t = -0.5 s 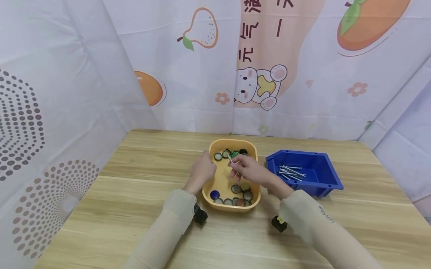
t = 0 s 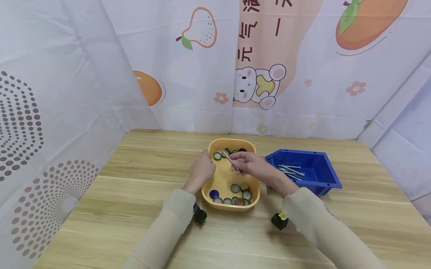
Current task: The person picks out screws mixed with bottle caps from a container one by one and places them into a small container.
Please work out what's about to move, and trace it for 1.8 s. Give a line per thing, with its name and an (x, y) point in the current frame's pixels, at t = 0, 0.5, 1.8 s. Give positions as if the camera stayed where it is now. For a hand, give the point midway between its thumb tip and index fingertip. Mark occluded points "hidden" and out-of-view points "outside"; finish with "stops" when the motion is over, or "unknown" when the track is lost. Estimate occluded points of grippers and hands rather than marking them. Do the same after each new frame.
long silver screw: (228, 158) (241, 154) (286, 159)
right hand: (234, 160) (244, 159) (291, 167)

